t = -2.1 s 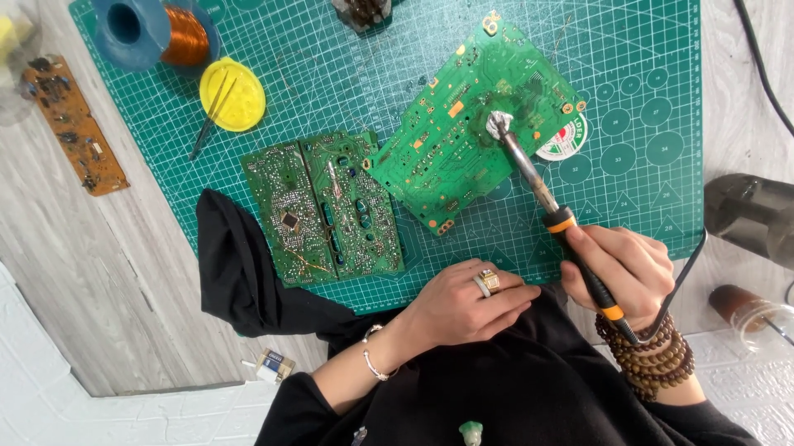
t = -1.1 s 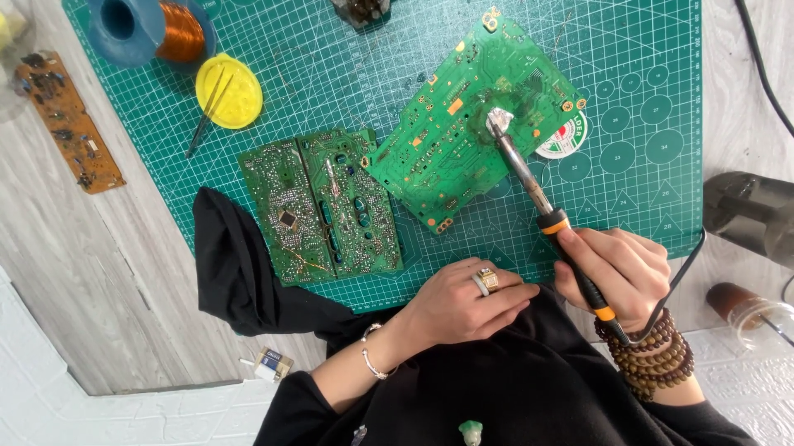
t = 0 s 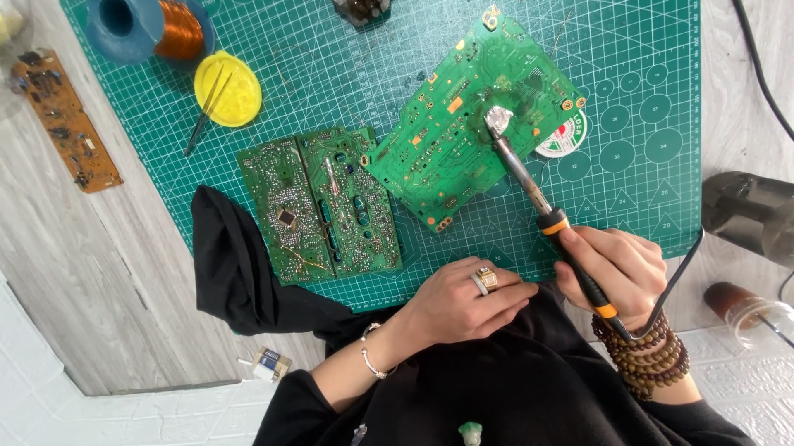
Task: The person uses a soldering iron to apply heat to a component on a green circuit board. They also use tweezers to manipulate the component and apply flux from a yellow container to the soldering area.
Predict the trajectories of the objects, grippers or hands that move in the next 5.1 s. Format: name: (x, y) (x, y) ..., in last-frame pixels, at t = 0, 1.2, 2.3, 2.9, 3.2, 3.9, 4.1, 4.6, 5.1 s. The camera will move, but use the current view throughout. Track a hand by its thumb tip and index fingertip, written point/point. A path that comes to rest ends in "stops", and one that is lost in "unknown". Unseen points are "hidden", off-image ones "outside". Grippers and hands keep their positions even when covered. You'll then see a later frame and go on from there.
black and orange soldering iron: (556, 227) (568, 229) (579, 229) (575, 225) (573, 226) (567, 228) (560, 226) (563, 223) (566, 224)
right hand: (558, 261)/(567, 236) (582, 260)/(584, 235) (590, 263)/(597, 236) (584, 258)/(592, 230) (579, 257)/(588, 232) (566, 262)/(576, 239) (560, 258)/(568, 236) (566, 254)/(574, 231) (570, 256)/(578, 231)

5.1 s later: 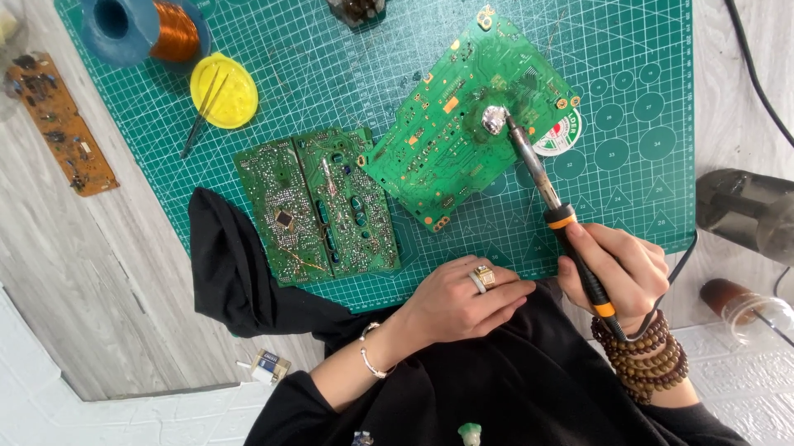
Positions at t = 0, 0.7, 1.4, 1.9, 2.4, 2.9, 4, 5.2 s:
black and orange soldering iron: (562, 222) (576, 219) (568, 219) (671, 161) (662, 139) (635, 146) (595, 127) (659, 146)
right hand: (566, 253)/(574, 228) (590, 252)/(596, 221) (584, 249)/(587, 224) (716, 180)/(699, 154) (739, 129)/(702, 131) (703, 133)/(688, 133) (635, 118)/(626, 100) (741, 134)/(698, 132)

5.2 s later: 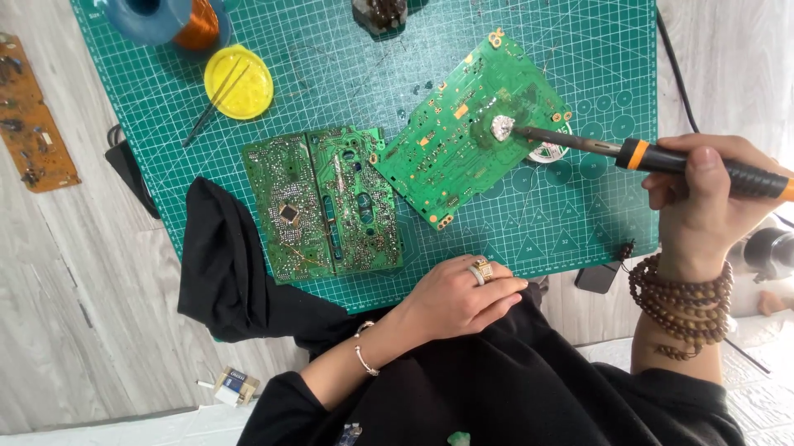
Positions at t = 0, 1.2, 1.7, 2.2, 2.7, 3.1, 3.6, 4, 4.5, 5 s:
right hand: (703, 144)/(666, 145) (698, 135)/(663, 142) (692, 127)/(650, 135) (682, 125)/(648, 136) (684, 126)/(646, 137) (680, 127)/(643, 140) stops

